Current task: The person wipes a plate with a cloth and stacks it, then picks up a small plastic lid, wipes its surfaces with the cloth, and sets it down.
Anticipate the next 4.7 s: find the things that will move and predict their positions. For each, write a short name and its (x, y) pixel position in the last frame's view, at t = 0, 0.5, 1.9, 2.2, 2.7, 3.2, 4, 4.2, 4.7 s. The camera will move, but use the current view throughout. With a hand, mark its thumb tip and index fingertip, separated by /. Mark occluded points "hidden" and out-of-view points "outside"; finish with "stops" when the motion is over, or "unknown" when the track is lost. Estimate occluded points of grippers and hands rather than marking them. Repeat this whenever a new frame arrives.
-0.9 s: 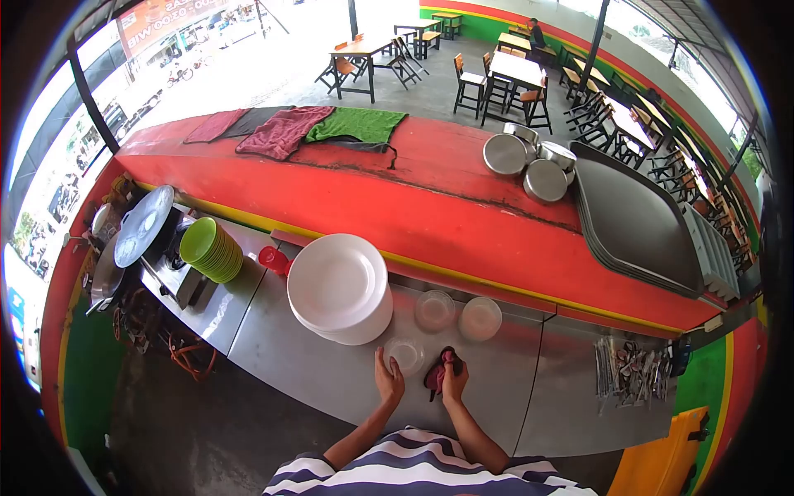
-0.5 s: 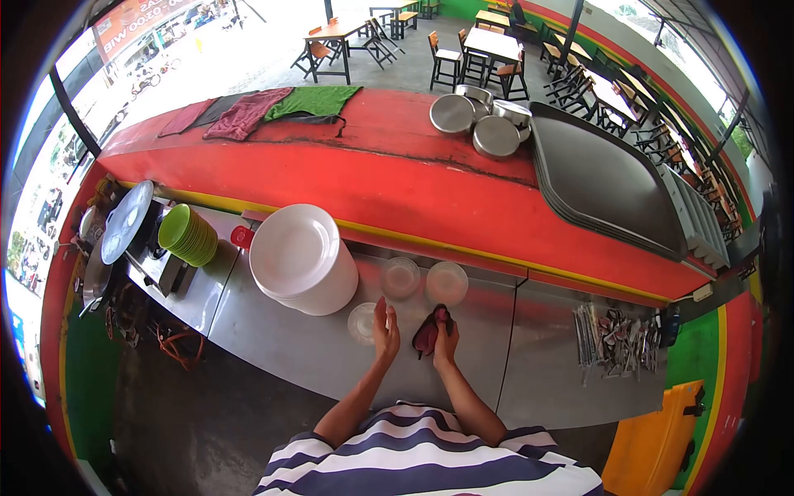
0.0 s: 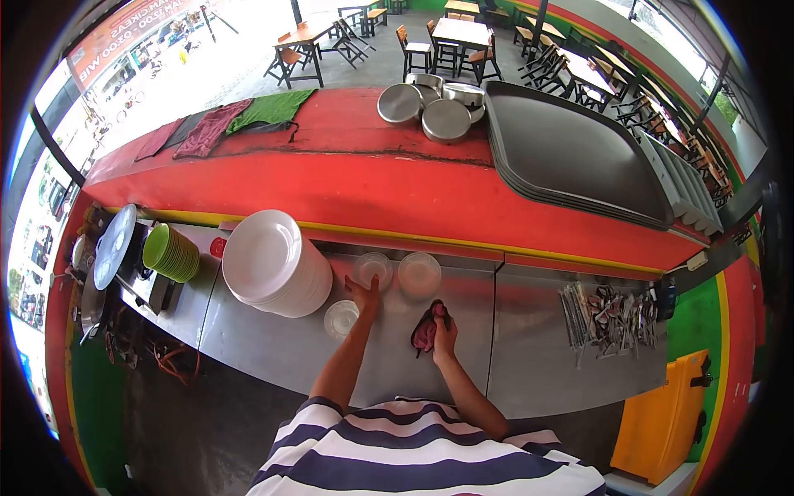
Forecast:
maroon and dark grey cloth: (428, 327) (435, 333) (397, 362) (383, 363) (360, 368) (338, 367) (352, 349) (354, 335) (353, 337)
small clear plastic lid: (372, 270) (371, 272) (393, 357) (381, 361) (359, 360) (338, 352) (357, 340) (350, 332) (350, 334)
left hand: (376, 276)/(345, 272) (361, 275)/(348, 264) (376, 344)/(391, 327) (364, 350)/(392, 335) (345, 347)/(366, 331) (322, 340)/(342, 323) (342, 329)/(361, 320) (329, 325)/(349, 312) (337, 329)/(352, 313)
right hand: (437, 313)/(436, 311) (442, 320)/(441, 318) (393, 357)/(397, 340) (385, 366)/(383, 340) (369, 380)/(359, 352) (350, 379)/(335, 350) (358, 349)/(343, 324) (363, 342)/(355, 314) (361, 344)/(354, 314)

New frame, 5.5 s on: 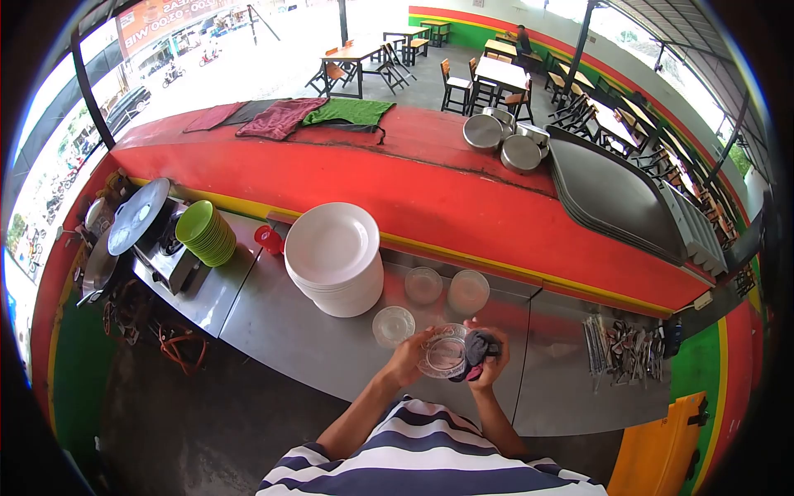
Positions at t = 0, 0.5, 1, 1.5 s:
small clear plastic lid: (443, 351) (456, 347) (461, 341) (455, 349)
left hand: (430, 327)/(451, 327) (442, 331)/(434, 344) (456, 322)/(449, 334) (464, 337)/(448, 340)
right hand: (490, 352)/(484, 327) (498, 331)/(483, 328) (498, 329)/(483, 324) (485, 331)/(474, 332)

